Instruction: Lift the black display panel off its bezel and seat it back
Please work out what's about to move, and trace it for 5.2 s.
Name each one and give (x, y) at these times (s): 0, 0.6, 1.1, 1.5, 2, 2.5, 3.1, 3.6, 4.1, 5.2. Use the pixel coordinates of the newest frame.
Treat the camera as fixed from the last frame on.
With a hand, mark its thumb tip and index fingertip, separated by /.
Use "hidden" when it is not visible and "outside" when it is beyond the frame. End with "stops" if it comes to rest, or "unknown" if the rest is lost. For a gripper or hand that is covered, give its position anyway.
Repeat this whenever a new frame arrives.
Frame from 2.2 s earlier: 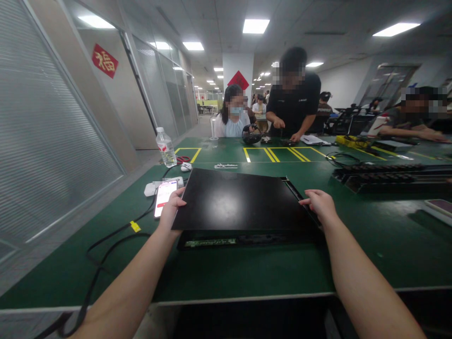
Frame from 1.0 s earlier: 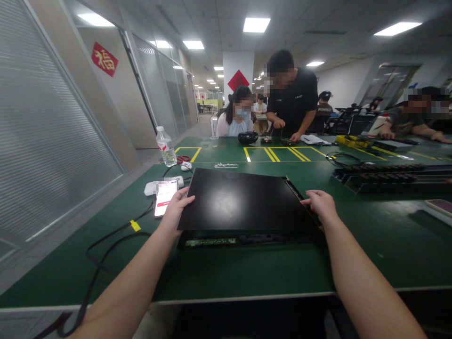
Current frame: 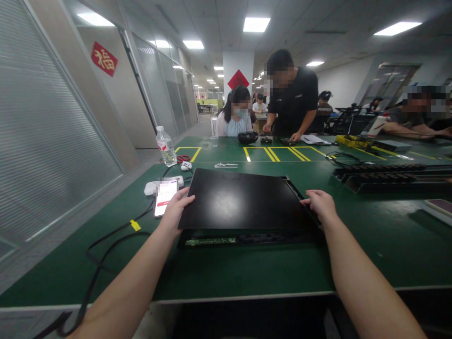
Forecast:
left hand: (196, 198)/(192, 188) (196, 197)/(193, 187) (198, 199)/(196, 186) (201, 201)/(198, 187) (200, 202)/(198, 189) (201, 203)/(199, 189) (203, 203)/(201, 190) (202, 203)/(200, 190) (200, 201)/(199, 193) (201, 202)/(199, 196)

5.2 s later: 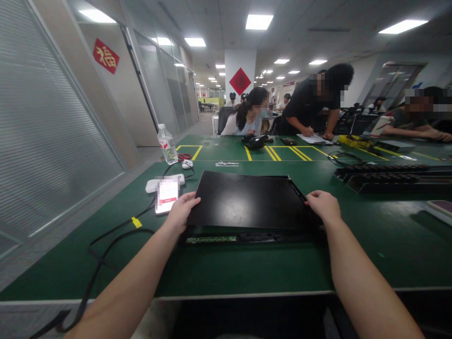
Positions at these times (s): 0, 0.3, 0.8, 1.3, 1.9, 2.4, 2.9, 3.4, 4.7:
left hand: (202, 200)/(200, 194) (202, 200)/(199, 195) (199, 204)/(198, 201) (200, 207)/(198, 205) (200, 208)/(198, 206) (201, 207)/(198, 206) (201, 208)/(199, 206) (200, 209)/(198, 200) (199, 209)/(199, 204)

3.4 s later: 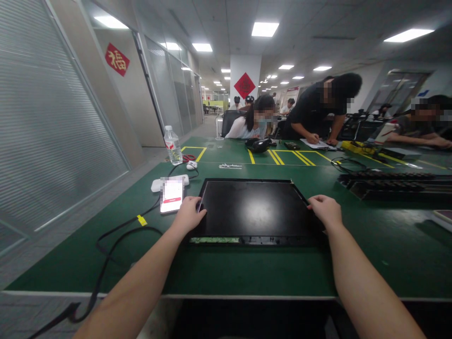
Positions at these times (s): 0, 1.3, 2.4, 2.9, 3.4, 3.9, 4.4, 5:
left hand: (203, 209)/(202, 200) (203, 209)/(202, 205) (195, 205)/(200, 206) (201, 201)/(199, 191) (200, 198)/(197, 190) (200, 196)/(200, 190) (207, 197)/(198, 192) (207, 195)/(207, 192)

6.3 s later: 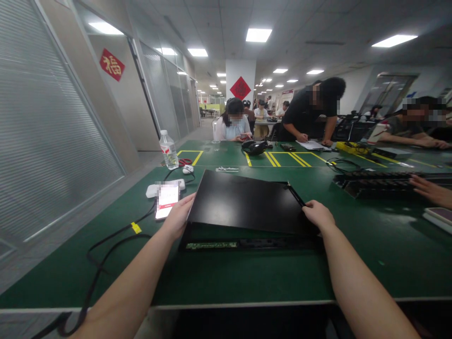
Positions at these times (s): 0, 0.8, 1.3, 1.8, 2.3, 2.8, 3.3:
black display panel: (247, 202) (247, 200) (245, 196) (247, 194) (249, 191) (271, 189) (317, 184)
left hand: (205, 199)/(204, 193) (202, 202)/(207, 188) (203, 203)/(205, 185) (186, 198)/(193, 186) (188, 198)/(193, 186) (197, 197)/(199, 196) (204, 204)/(203, 200)

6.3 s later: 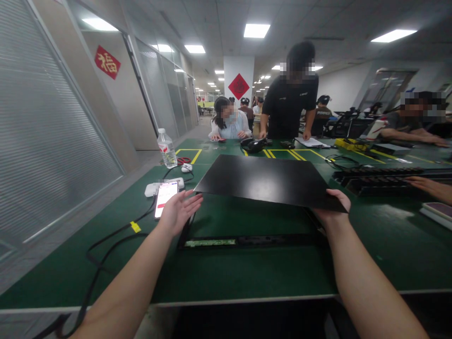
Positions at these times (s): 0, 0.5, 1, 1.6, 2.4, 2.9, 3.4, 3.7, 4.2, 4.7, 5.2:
black display panel: (268, 181) (249, 190) (236, 194) (229, 194) (232, 201) (234, 200) (236, 200) (237, 200) (242, 201) stops
left hand: (187, 191)/(193, 191) (186, 196)/(186, 188) (178, 193)/(183, 181) (177, 195)/(181, 185) (175, 193)/(176, 182) (183, 193)/(188, 178) (184, 193)/(188, 181) (185, 194)/(189, 180) (190, 196)/(192, 180) (191, 198)/(195, 182) (191, 198)/(195, 183)
right hand: (325, 191)/(320, 181) (308, 194)/(299, 186) unknown

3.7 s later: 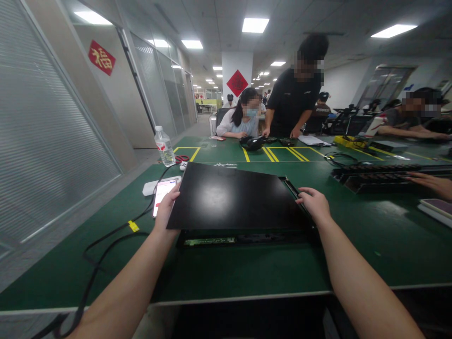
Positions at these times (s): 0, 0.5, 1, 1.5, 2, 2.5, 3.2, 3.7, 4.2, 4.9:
black display panel: (235, 198) (240, 199) (242, 200) (242, 200) (242, 199) (242, 199) stops
left hand: (182, 192)/(186, 178) (188, 194)/(189, 178) (189, 196)/(192, 180) (189, 197)/(193, 181) (188, 197)/(193, 181) (189, 197)/(194, 182) (193, 200)/(195, 184) (194, 202)/(196, 188) stops

